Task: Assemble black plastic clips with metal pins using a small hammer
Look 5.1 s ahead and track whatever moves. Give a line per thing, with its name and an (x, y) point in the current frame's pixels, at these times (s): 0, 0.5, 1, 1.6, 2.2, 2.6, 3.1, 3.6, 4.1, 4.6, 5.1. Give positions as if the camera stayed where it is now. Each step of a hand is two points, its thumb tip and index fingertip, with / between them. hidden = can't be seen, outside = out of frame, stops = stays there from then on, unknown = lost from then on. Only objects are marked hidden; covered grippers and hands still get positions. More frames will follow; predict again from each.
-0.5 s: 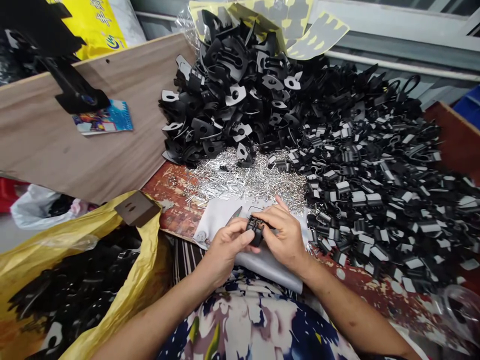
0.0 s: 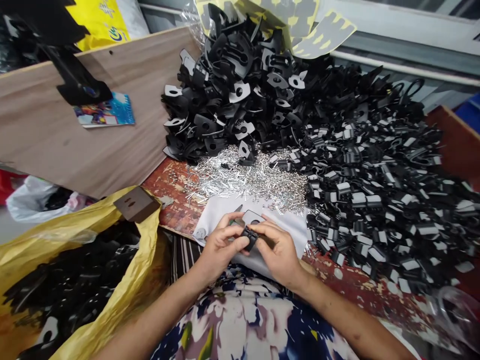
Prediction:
small wooden-handled hammer: (271, 244) (271, 244) (271, 244) (271, 244) hidden hidden hidden (260, 238) (250, 253) (255, 245) (265, 242)
black plastic clip plate with hole: (251, 224) (242, 229) (246, 228) (237, 230) (223, 222) (226, 223) (225, 222) (206, 250) (212, 250) (203, 246) hidden
small black plastic clip lever: (249, 235) (240, 234) (235, 236) (230, 238) (211, 232) (220, 239) hidden hidden hidden hidden hidden
left hand: (252, 239)/(253, 243) (242, 240)/(239, 242) (253, 237)/(241, 249) (232, 236)/(225, 247) (204, 217)/(213, 226) (220, 222)/(225, 230) (224, 227)/(217, 235) (202, 242)/(206, 244) (207, 237)/(218, 241) (195, 242)/(203, 240) (138, 248)/(140, 252)
right hand: (256, 238)/(245, 230) (269, 200)/(268, 204) (258, 243)/(240, 236) (245, 196)/(243, 201) (242, 209)/(227, 212) (233, 231)/(227, 236) (219, 238)/(222, 247) (265, 244)/(269, 240) (261, 255)/(245, 236) (255, 247)/(243, 232) (257, 177)/(248, 172)

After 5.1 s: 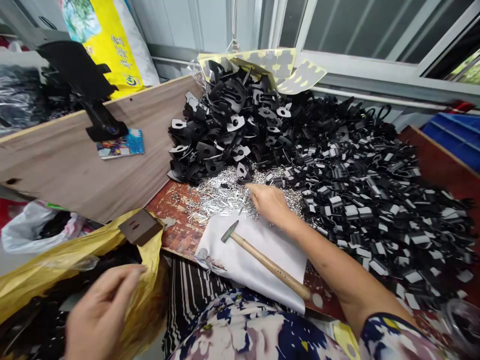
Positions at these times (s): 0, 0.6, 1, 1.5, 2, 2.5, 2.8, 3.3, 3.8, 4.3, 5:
black plastic clip plate with hole: (242, 171) (234, 230) (238, 244) (233, 252) (242, 260) (265, 247) (261, 245) (238, 241) (244, 245) (247, 243) (231, 239)
small black plastic clip lever: hidden hidden hidden (297, 230) (271, 243) (266, 253) (261, 254) (236, 251) (241, 252) (239, 252) (220, 251)
left hand: (143, 271)/(144, 274) (237, 243)/(234, 239) (234, 248)/(233, 245) (227, 253)/(226, 249) (236, 264)/(233, 266) (269, 256)/(270, 258) (265, 256)/(266, 259) (238, 254)/(238, 256) (243, 257)/(240, 261) (251, 252)/(240, 264) (215, 237)/(224, 247)
right hand: (254, 195)/(246, 190) (239, 258)/(233, 253) (319, 212)/(313, 209) (303, 224)/(297, 225) (278, 251)/(269, 247) (271, 245)/(260, 242) (268, 248)/(255, 243) (255, 224)/(247, 224) (267, 224)/(267, 226) (259, 237)/(257, 240) (261, 217)/(260, 218)

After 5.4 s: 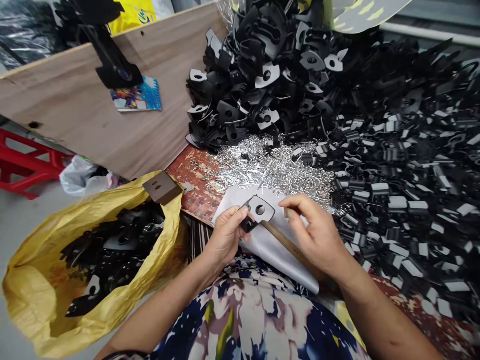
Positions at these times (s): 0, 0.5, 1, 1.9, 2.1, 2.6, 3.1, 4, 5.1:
small wooden-handled hammer: (285, 242) hidden hidden (282, 229) (269, 244) (277, 238) (282, 226) (290, 235) (290, 235)
black plastic clip plate with hole: (259, 211) (250, 211) (244, 210) (231, 236) (230, 238) (228, 235) (87, 249) hidden hidden
black plastic clip plate with hole: hidden hidden hidden hidden hidden hidden hidden (289, 137) (272, 241)
thin metal pin: (281, 206) (250, 218) hidden hidden hidden hidden hidden hidden hidden
left hand: (251, 209)/(251, 219) (247, 211)/(250, 216) (250, 211)/(246, 224) (228, 226)/(239, 232) (226, 226)/(236, 231) (227, 225)/(236, 231) (184, 243)/(192, 234) (230, 248)/(236, 239) (262, 228)/(259, 229)
right hand: (290, 211)/(281, 206) (257, 218)/(253, 221) (248, 231)/(247, 238) (294, 241)/(282, 220) (288, 251)/(273, 231) (283, 244)/(272, 224) (284, 232)/(279, 218) (299, 136)/(294, 132) (390, 196)/(373, 181)

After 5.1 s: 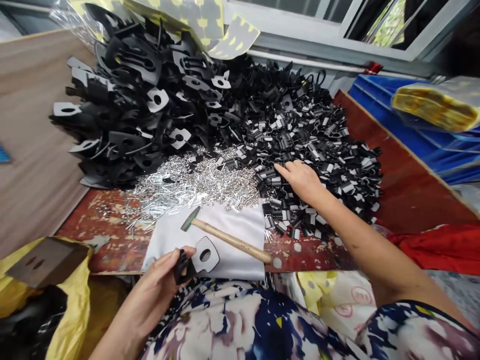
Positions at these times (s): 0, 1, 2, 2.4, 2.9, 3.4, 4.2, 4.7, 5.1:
small wooden-handled hammer: (227, 238) (227, 238) (227, 238) (227, 238) (227, 238) hidden hidden (229, 232) (205, 261)
black plastic clip plate with hole: (203, 257) (205, 238) (182, 233) (191, 244) (178, 245) (162, 243) (157, 252) (162, 274) (163, 279)
small black plastic clip lever: hidden (205, 246) (187, 251) (190, 263) (163, 263) (156, 260) (155, 257) hidden hidden
left hand: (185, 251)/(189, 251) (204, 247)/(210, 251) (194, 259)/(191, 261) (196, 262)/(189, 273) (161, 255)/(164, 262) (150, 244)/(163, 254) (153, 261)/(154, 261) (155, 270)/(167, 265) (155, 266)/(170, 262)
right hand: (289, 175)/(277, 167) (215, 238)/(192, 238) (209, 248)/(210, 249) (208, 236)/(209, 243) (203, 206)/(208, 211) (171, 248)/(170, 253) (170, 254)/(165, 261) (234, 239)/(230, 232) (223, 262)/(198, 252)

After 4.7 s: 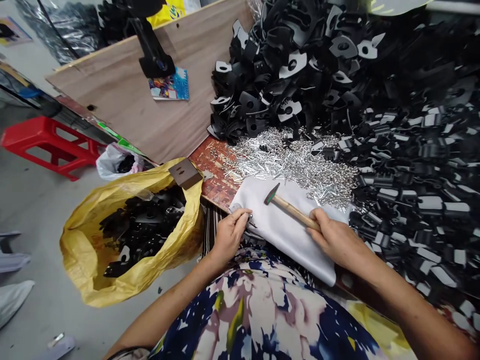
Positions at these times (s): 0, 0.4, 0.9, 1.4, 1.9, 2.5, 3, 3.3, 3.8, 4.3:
small wooden-handled hammer: (306, 220) (288, 233) (294, 228) (303, 223) stops
black plastic clip plate with hole: hidden hidden hidden (295, 131) (310, 145) (277, 205) (273, 212) (284, 203) (299, 204) (273, 200)
small black plastic clip lever: hidden hidden hidden hidden hidden (337, 151) (325, 131) (305, 179) (325, 183) (308, 205)
left hand: (245, 216)/(250, 217) (245, 213)/(252, 216) (240, 212)/(248, 215) (180, 215)/(182, 216) (240, 216)/(238, 208) (266, 206)/(270, 208) (265, 215)/(265, 217) (281, 211)/(278, 217) (295, 200)/(289, 207) (269, 202)/(263, 207)
right hand: (311, 230)/(307, 221) (304, 245)/(290, 223) (298, 234)/(287, 216) (304, 139)/(301, 134) (307, 147)/(301, 147) (340, 154)/(337, 153) (328, 139)/(322, 130) (315, 179)/(305, 177) (324, 186)/(320, 183) (316, 210)/(306, 205)

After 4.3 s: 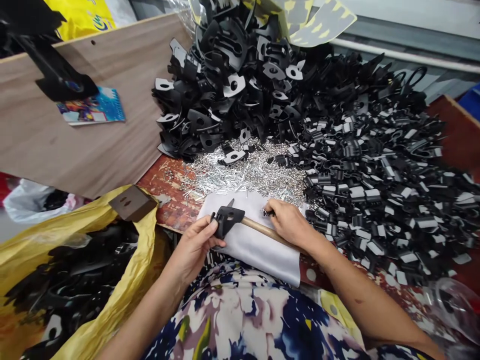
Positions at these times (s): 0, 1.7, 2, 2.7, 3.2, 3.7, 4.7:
black plastic clip plate with hole: (229, 219) hidden (217, 225) (231, 233) (235, 225) (234, 227) (227, 213)
small black plastic clip lever: (268, 212) hidden hidden (229, 242) (227, 239) (222, 238) (220, 230)

